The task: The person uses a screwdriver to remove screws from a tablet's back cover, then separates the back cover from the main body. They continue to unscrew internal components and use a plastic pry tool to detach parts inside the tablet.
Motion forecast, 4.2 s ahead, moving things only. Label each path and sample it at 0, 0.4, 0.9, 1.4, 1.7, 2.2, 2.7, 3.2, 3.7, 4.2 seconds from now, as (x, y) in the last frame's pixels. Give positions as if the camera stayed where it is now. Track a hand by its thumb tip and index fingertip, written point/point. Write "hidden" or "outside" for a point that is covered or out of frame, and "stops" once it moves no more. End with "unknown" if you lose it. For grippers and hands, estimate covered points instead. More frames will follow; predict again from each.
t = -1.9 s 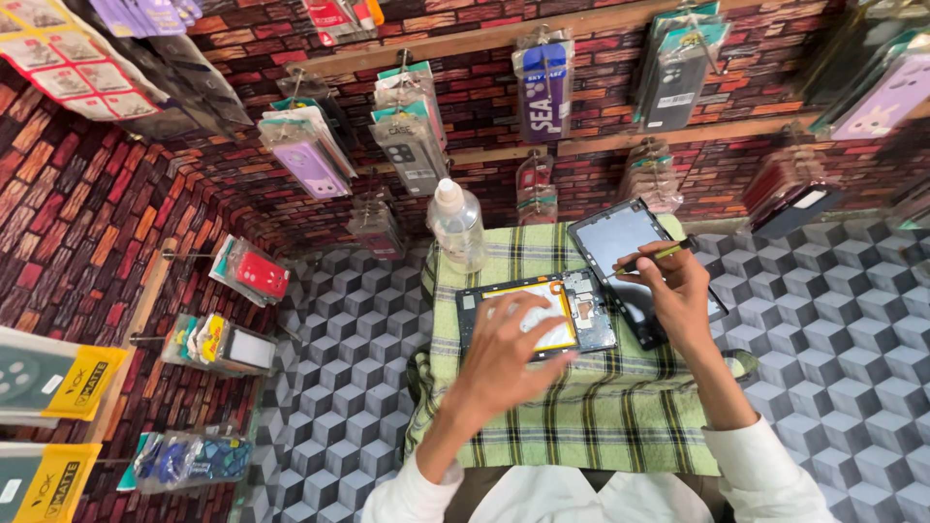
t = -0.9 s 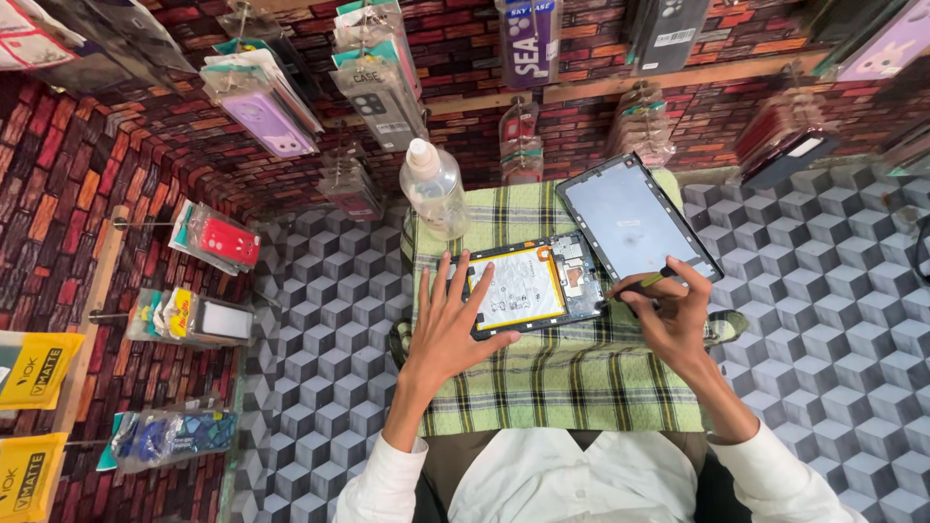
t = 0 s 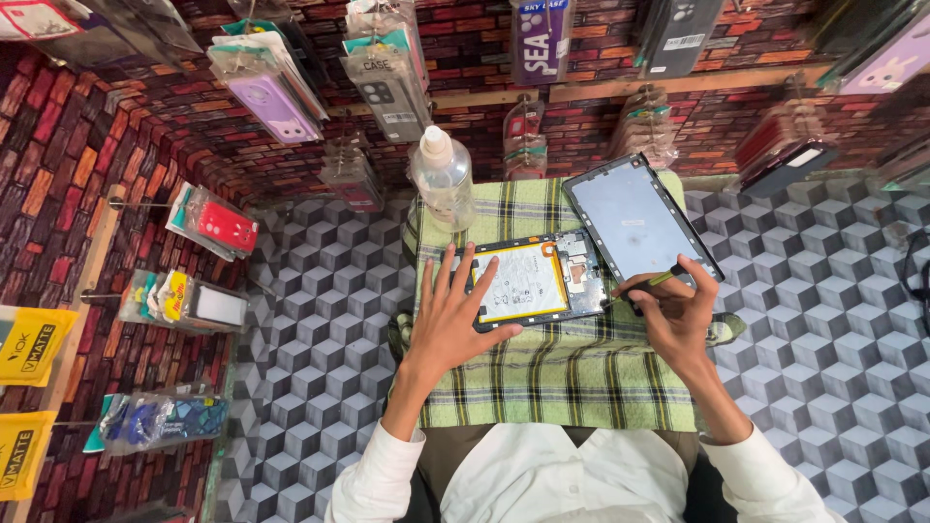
green and black precision screwdriver: (648, 282) (650, 281) (650, 283) (640, 293) (632, 292) (624, 282) (630, 276) stops
right hand: (638, 292)/(677, 258) (636, 290)/(679, 256) (638, 292)/(678, 258) (618, 308)/(664, 278) (616, 304)/(653, 272) (612, 300)/(638, 254) (613, 294)/(652, 247) (614, 295)/(654, 248) (614, 298)/(654, 254) (622, 296)/(651, 256)

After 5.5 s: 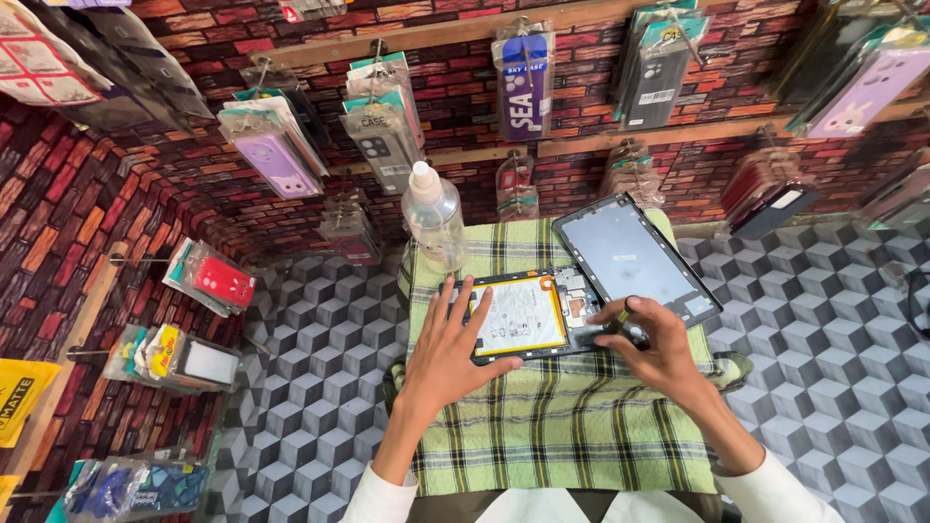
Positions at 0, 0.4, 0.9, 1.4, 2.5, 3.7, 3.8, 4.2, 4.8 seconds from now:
green and black precision screwdriver: (613, 323) (615, 322) (619, 315) (620, 311) (618, 310) (617, 315) (616, 315) (624, 306) (682, 276)
right hand: (606, 339)/(628, 300) (610, 343)/(621, 300) (609, 339)/(629, 292) (612, 330)/(635, 282) (610, 331)/(627, 286) (608, 338)/(620, 288) (613, 339)/(622, 291) (614, 333)/(636, 283) (663, 294)/(715, 249)

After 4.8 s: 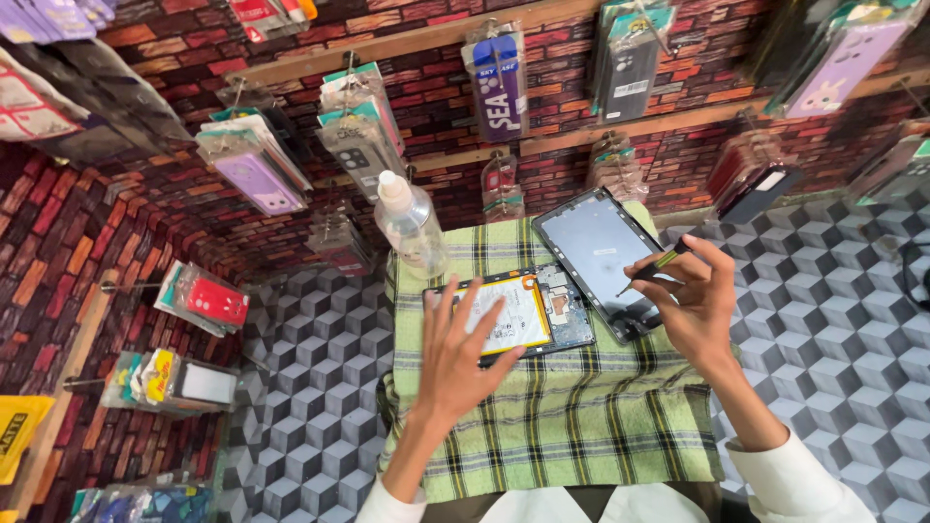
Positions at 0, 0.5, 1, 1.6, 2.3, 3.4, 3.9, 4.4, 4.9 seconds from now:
green and black precision screwdriver: (655, 266) (661, 258) (669, 255) (629, 280) (574, 304) stops
left hand: (523, 351)/(500, 299) (628, 306)/(621, 285) (613, 297)/(605, 284) (523, 372)/(498, 288) (514, 377)/(489, 298) stops
right hand: (639, 285)/(684, 237) (642, 278)/(690, 232) (649, 274)/(701, 228) (614, 302)/(651, 254) (571, 326)/(589, 280) (571, 326)/(590, 284) stops

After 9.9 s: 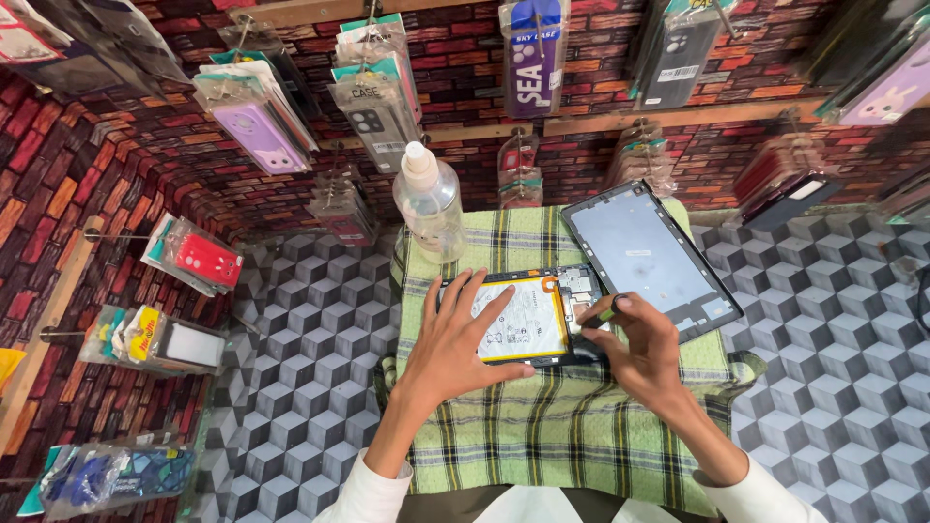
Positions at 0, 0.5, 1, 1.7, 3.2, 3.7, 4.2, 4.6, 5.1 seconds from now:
green and black precision screwdriver: (600, 317) (597, 318) (601, 318) (602, 316) (702, 270) (714, 264) (729, 262) (686, 272) (643, 290)
right hand: (591, 334)/(618, 298) (589, 339)/(615, 302) (584, 342)/(618, 301) (593, 336)/(617, 301) (671, 284)/(747, 247) (682, 278)/(760, 241) (696, 274)/(780, 241) (661, 288)/(731, 242) (621, 307)/(671, 265)

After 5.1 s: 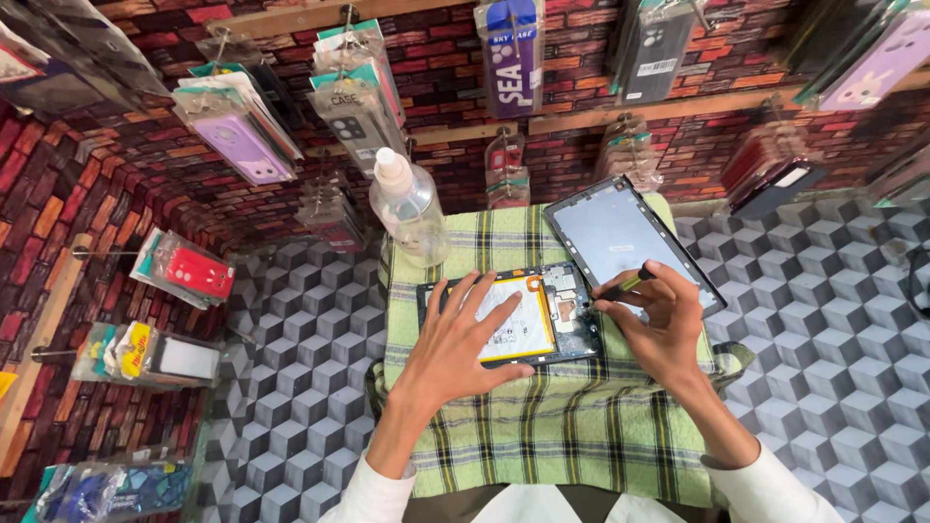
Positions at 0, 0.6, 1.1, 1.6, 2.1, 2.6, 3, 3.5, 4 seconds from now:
green and black precision screwdriver: (622, 288) (605, 299) (601, 298) (604, 297) (604, 298) (605, 298) (601, 299) (590, 304) (590, 299)
right hand: (602, 305)/(648, 262) (594, 314)/(622, 278) (593, 310)/(620, 277) (593, 312)/(619, 275) (593, 312)/(622, 275) (593, 313)/(621, 275) (592, 312)/(619, 278) (586, 311)/(604, 284) (587, 314)/(602, 278)

